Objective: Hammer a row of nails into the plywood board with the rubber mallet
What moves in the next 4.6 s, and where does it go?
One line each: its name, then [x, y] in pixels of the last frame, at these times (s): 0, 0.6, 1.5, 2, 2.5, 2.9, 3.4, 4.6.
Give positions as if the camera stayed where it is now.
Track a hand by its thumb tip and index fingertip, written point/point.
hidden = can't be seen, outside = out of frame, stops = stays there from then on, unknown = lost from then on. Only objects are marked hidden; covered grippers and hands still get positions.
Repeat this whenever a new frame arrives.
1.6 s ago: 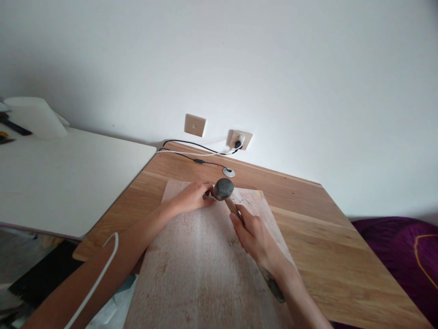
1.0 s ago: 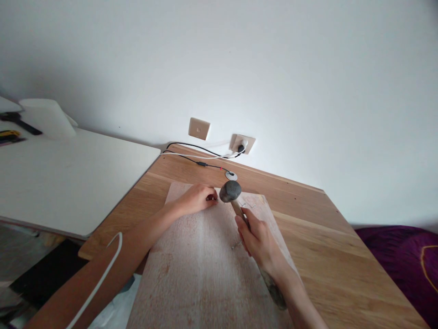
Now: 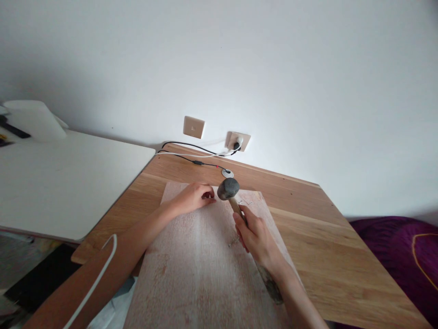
rubber mallet: [235, 206] [230, 206] [233, 207] [232, 206] [226, 209] [255, 222] [260, 234] [262, 232]
left hand: [214, 200]/[212, 201] [215, 208]/[216, 193] [214, 200]/[213, 200] [213, 200]/[215, 198] [215, 207]/[216, 194] [213, 199]/[211, 202] [220, 201]/[219, 197] [225, 238]/[224, 243]
right hand: [234, 214]/[231, 218] [229, 214]/[226, 218] [232, 215]/[229, 219] [230, 214]/[228, 216] [226, 217]/[225, 223] [254, 229]/[250, 231] [261, 243]/[253, 241] [261, 241]/[254, 242]

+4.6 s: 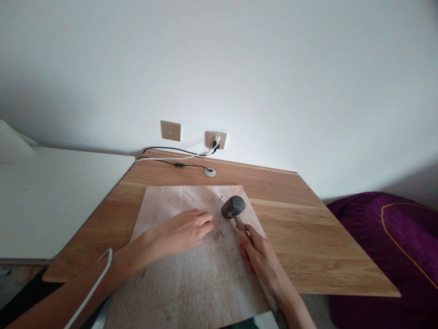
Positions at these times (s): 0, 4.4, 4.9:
left hand: [205, 235]/[204, 239] [186, 201]/[188, 201] [185, 201]/[188, 202]

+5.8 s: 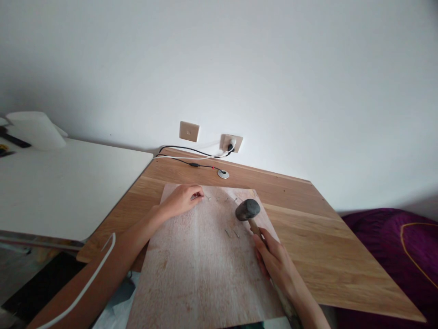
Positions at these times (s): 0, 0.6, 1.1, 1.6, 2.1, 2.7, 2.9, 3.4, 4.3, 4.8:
rubber mallet: [254, 227] [246, 218] [215, 205] [219, 201] stops
left hand: [201, 197]/[203, 199] [201, 199]/[204, 199] [201, 200]/[207, 183] [200, 199]/[208, 187] [199, 199]/[208, 185] [199, 199]/[207, 187] [199, 200]/[207, 189] [197, 198]/[206, 189] [202, 200]/[209, 185] [200, 198]/[208, 185]
right hand: [254, 234]/[250, 240] [245, 226]/[241, 229] [216, 212]/[218, 220] [218, 208]/[219, 215] [217, 209]/[216, 215] [217, 212]/[215, 216] [216, 211]/[214, 214] [216, 211]/[215, 216] stops

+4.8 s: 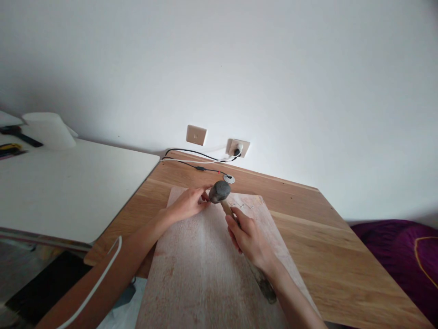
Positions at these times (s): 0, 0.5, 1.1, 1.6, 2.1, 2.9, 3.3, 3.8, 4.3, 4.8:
rubber mallet: [227, 208] [242, 214] [264, 234] [263, 234] [263, 234] [261, 230] [230, 209] [218, 208] [218, 206] [216, 209]
left hand: [207, 203]/[215, 189] [214, 210]/[216, 184] [230, 237]/[232, 244] [198, 200]/[203, 201] [194, 201]/[204, 201] [203, 202]/[203, 203] [200, 201]/[206, 194] stops
right hand: [226, 215]/[225, 223] [242, 221]/[238, 223] [263, 241]/[258, 245] [264, 241]/[259, 247] [263, 241]/[259, 246] [261, 238]/[257, 240] [229, 216]/[229, 223] [217, 215]/[218, 222] [218, 214]/[218, 220] [216, 217]/[217, 224]

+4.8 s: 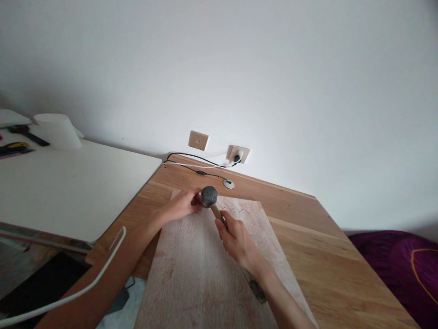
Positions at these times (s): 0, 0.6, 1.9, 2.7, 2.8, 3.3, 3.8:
rubber mallet: [216, 212] [215, 211] [227, 213] [266, 238] stops
small metal nail: hidden hidden hidden hidden [220, 210] [193, 201] [193, 202]
left hand: [200, 206]/[206, 199] [204, 211]/[209, 195] [207, 214]/[207, 181] [235, 238]/[239, 243] [217, 211]/[223, 213] [194, 202]/[193, 204] [194, 204]/[191, 206]
right hand: [217, 220]/[217, 227] [215, 219]/[215, 225] [227, 221]/[225, 227] [264, 243]/[260, 247] [264, 243]/[261, 250] [264, 244]/[261, 254] [264, 244]/[262, 255]

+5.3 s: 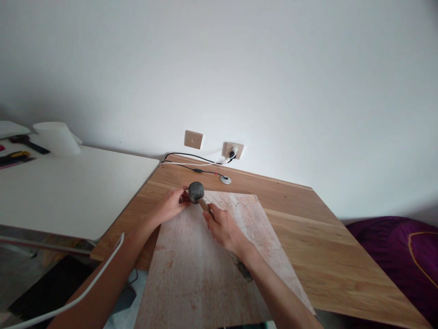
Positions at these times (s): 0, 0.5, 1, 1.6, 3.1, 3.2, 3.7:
rubber mallet: [205, 207] [203, 206] [205, 204] [204, 205] [270, 239] [270, 250] [247, 252]
right hand: [204, 213]/[205, 220] [203, 215]/[204, 221] [205, 212]/[206, 219] [205, 213]/[205, 220] [269, 238]/[259, 235] [269, 242]/[258, 242] [241, 244]/[238, 253]

